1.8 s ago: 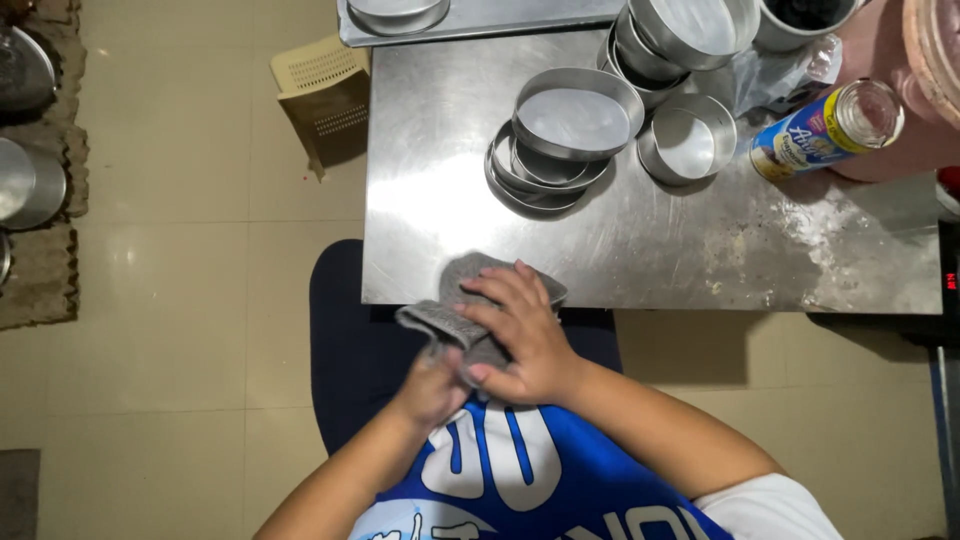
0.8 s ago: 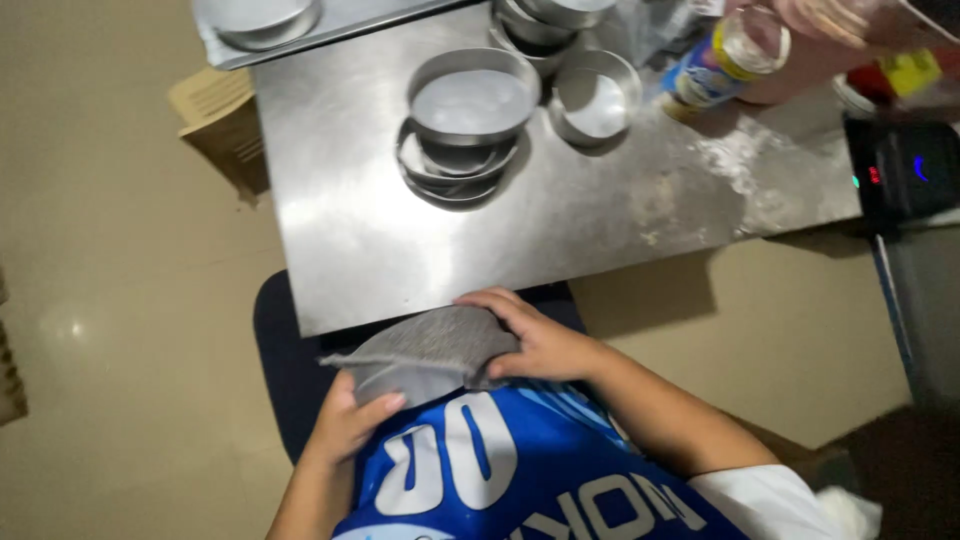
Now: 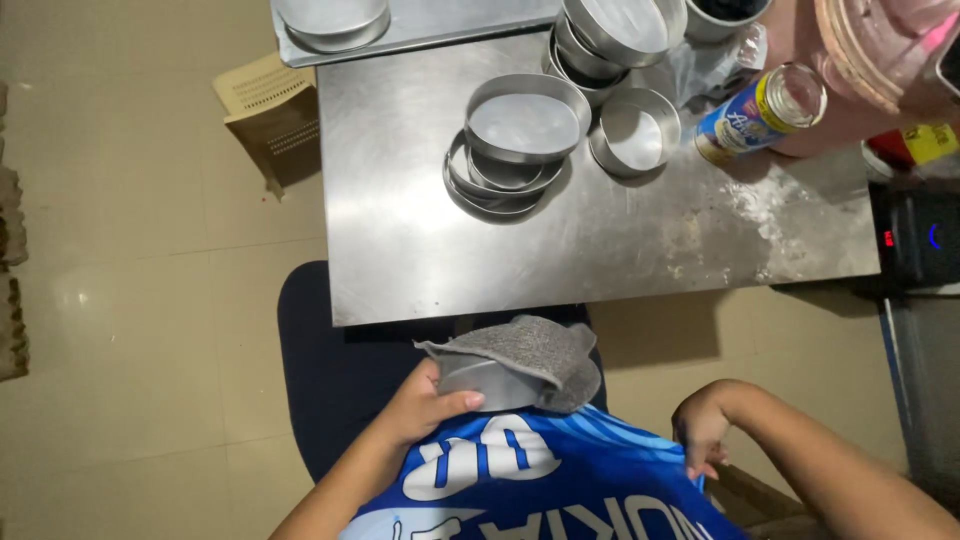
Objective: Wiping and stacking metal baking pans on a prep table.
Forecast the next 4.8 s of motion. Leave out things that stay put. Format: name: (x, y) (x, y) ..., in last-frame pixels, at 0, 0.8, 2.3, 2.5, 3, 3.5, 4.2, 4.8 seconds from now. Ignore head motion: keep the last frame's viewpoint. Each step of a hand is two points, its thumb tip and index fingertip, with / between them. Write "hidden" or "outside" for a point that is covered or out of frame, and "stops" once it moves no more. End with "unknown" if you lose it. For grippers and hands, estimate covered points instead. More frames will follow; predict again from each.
gray cleaning cloth: (528, 353) (510, 319) (490, 325) (482, 328) (488, 357) (462, 380) (480, 350) (450, 364)
oval metal baking pan: (487, 381) (473, 359) (451, 303) (460, 315) (452, 367) (408, 338) (454, 384) (396, 367)
left hand: (476, 396)/(487, 365) (462, 406)/(471, 362) (406, 333)/(444, 316) (399, 344)/(435, 347) (475, 398)/(451, 345) (348, 314)/(387, 301) (443, 378)/(434, 381) (331, 331)/(366, 334)
right hand: (686, 483)/(707, 479) (503, 363)/(521, 303) (473, 397)/(442, 370) (474, 387)/(442, 363) (479, 347)/(473, 359) (459, 398)/(436, 363) (473, 348)/(466, 363) (449, 372)/(438, 370)

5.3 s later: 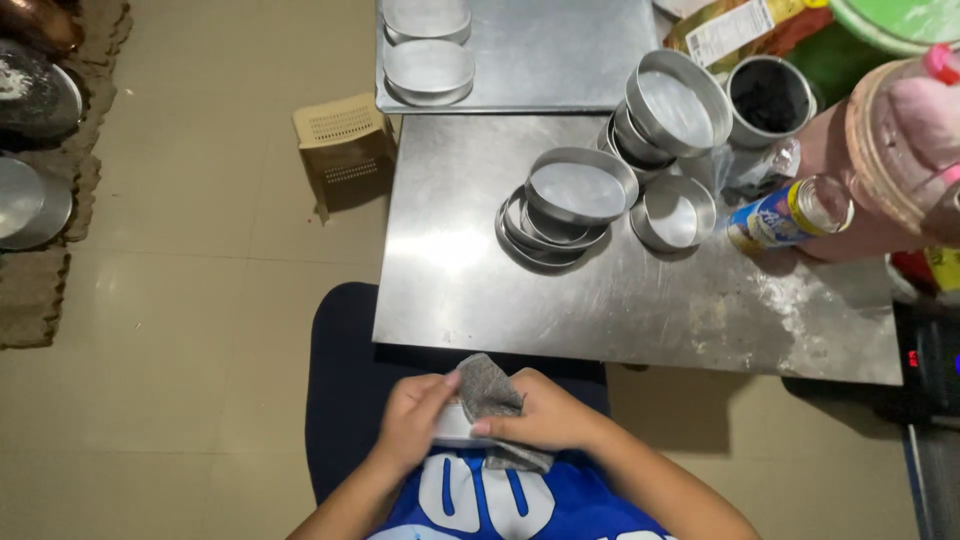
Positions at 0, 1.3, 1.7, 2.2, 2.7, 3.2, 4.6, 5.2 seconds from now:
gray cleaning cloth: (492, 402) (465, 349) (472, 392) (523, 432) (522, 401) (541, 367) (514, 339) (515, 337)
oval metal baking pan: (456, 420) (437, 347) (489, 460) (462, 427) (489, 380) (486, 387) (455, 185) (457, 185)
left hand: (451, 381)/(454, 414) (428, 360)/(460, 353) (478, 412)/(506, 395) (447, 370)/(454, 390) (507, 451)/(475, 349) (445, 392)/(445, 364) (443, 210)/(412, 172) (446, 212)/(417, 170)
right hand: (480, 429)/(494, 422) (490, 489)/(451, 418) (508, 393)/(493, 361) (543, 426)/(496, 402) (546, 354)/(511, 358) (537, 349)/(524, 354) (537, 330)/(543, 322) (539, 325)/(545, 318)

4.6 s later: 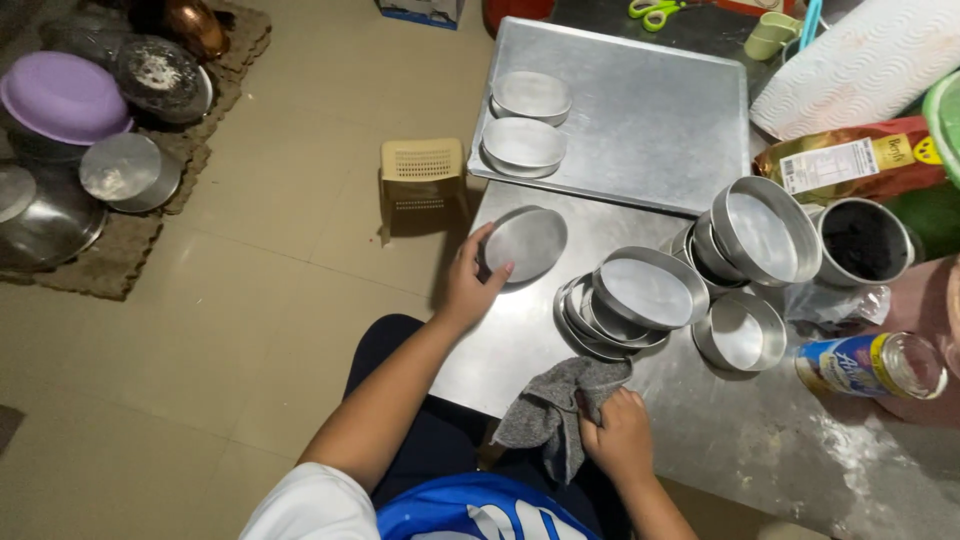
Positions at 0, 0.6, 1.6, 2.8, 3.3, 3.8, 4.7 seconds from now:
oval metal baking pan: (525, 245) (527, 246) (525, 246) (542, 250) (534, 248) (534, 246) (542, 234)
left hand: (509, 266)/(487, 225) (511, 269)/(492, 225) (508, 270)/(486, 228) (527, 289)/(523, 264) (520, 292)/(532, 263) (522, 297)/(536, 270) (525, 293)/(537, 269)

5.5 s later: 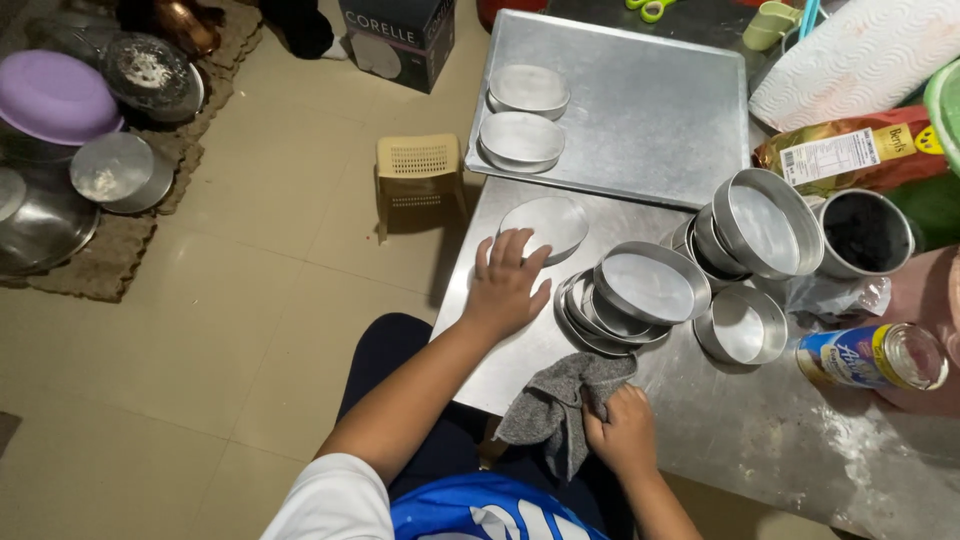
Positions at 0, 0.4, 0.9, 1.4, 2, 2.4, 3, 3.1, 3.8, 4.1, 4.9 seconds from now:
oval metal baking pan: (543, 229) (549, 225) (548, 224) (547, 223) (548, 221) (554, 208) (554, 208) (554, 208) (554, 208) (554, 208) (558, 224)
oval metal baking pan: (522, 141) (522, 141) (522, 141) (522, 141) (522, 141) (522, 141) (517, 124) (516, 121) (486, 85) (487, 80) (498, 76)
left hand: (545, 285)/(544, 250) (546, 275)/(552, 247) (553, 272)/(556, 239) (554, 266)/(561, 230) (555, 256)/(553, 222) (565, 239)/(564, 195) (544, 141)/(523, 156) (548, 137)/(527, 152) (533, 98)/(513, 108) (537, 92)/(518, 101) (568, 238)/(568, 194)
right hand: (586, 399)/(593, 392) (586, 399)/(593, 392) (585, 399)/(591, 391) (584, 399)/(590, 391) (584, 399)/(593, 393) (585, 394)/(594, 390) (583, 402)/(596, 391) (583, 405)/(596, 395) (588, 408)/(598, 401) (590, 408)/(592, 397) (583, 416)/(604, 413)

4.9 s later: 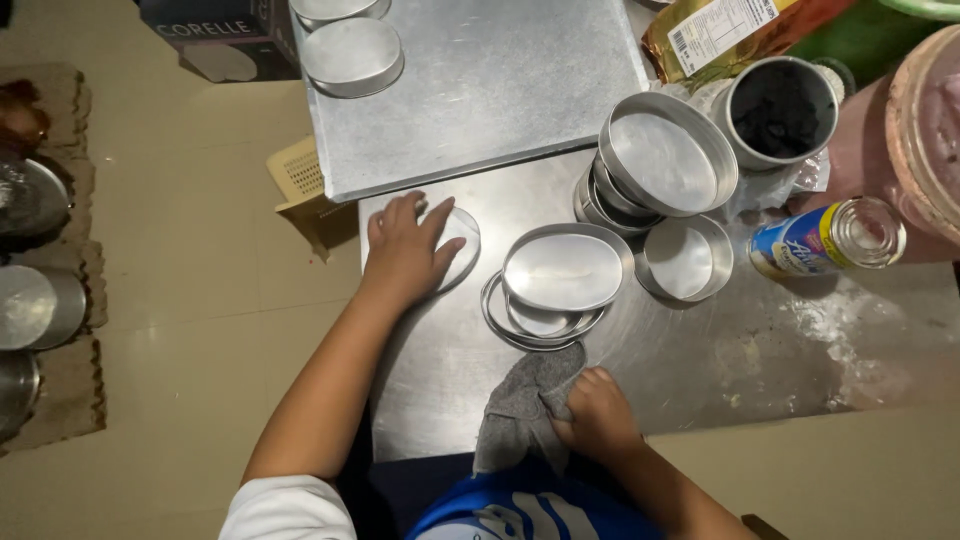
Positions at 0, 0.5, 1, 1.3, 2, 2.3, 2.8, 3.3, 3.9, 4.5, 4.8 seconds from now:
gray cleaning cloth: (526, 405) (528, 403) (527, 405) (528, 404) (526, 402) (536, 416) (526, 467) stops
oval metal baking pan: (441, 247) (388, 179) (372, 124) (373, 122) (379, 130) (338, 206) stops
oval metal baking pan: (353, 56) (353, 56) (353, 56) (353, 56) (353, 56) (353, 56) (353, 56) (353, 56) (385, 110) (423, 109) (416, 136)
left hand: (463, 251)/(443, 202) (424, 222)/(415, 153) (411, 176)/(397, 134) (409, 175)/(395, 142) (418, 189)/(398, 148) (396, 324)/(364, 290) (372, 394)/(345, 360) (386, 405)/(364, 372) (376, 405)/(353, 370) (373, 401)/(351, 366) (371, 399)/(349, 364)
right hand: (554, 421)/(574, 410) (558, 413)/(557, 390) (556, 416)/(555, 394) (557, 417)/(555, 393) (553, 409)/(554, 390) (570, 424)/(578, 387) (380, 333)/(353, 304) (351, 245)/(314, 195) (309, 171)/(292, 135) (355, 170)/(337, 121) (350, 192)/(357, 120)

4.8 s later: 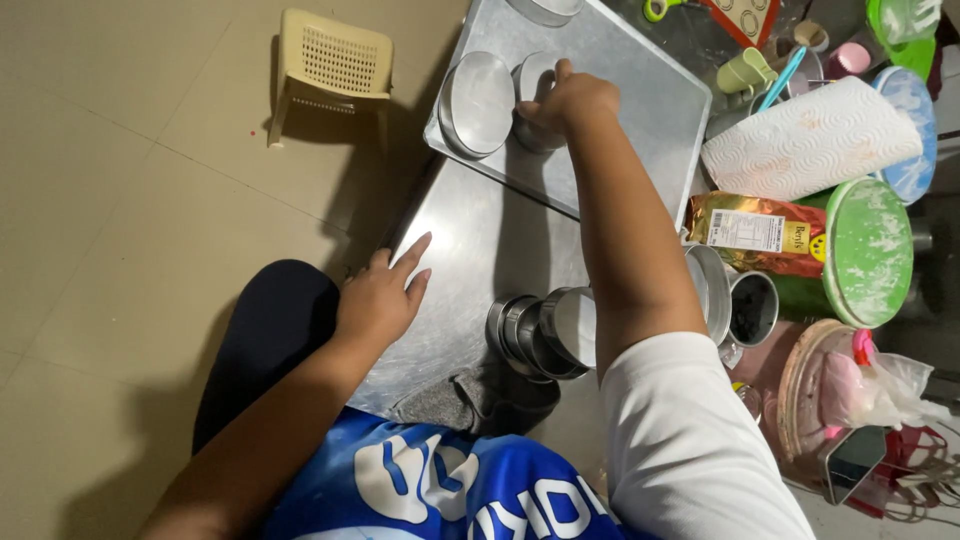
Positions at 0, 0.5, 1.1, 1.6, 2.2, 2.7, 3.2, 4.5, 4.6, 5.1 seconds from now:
oval metal baking pan: (477, 104) (477, 104) (478, 103) (483, 110) (502, 95) stops
oval metal baking pan: (542, 98) (539, 115) (554, 136) stops
oval metal baking pan: (546, 6) (546, 6) (546, 6) (546, 6) (546, 6) outside (616, 60) (604, 148) (610, 153) (616, 138)
left hand: (426, 275)/(427, 234) (425, 275)/(425, 234) (426, 275)/(427, 233) (427, 276)/(428, 234) (428, 274)/(428, 233) (435, 277)/(435, 236) (438, 270)/(439, 231) (443, 255)/(443, 213) (443, 255)/(443, 213) (438, 249)/(434, 204)
right hand: (522, 108)/(568, 64) (535, 99)/(542, 59) (467, 149)/(469, 64) (477, 144)/(502, 51) (529, 172)/(539, 69) (522, 31)/outside (593, 46)/(630, 35) (600, 137)/(632, 143) (622, 132)/(648, 128) (545, 534)/(545, 519)

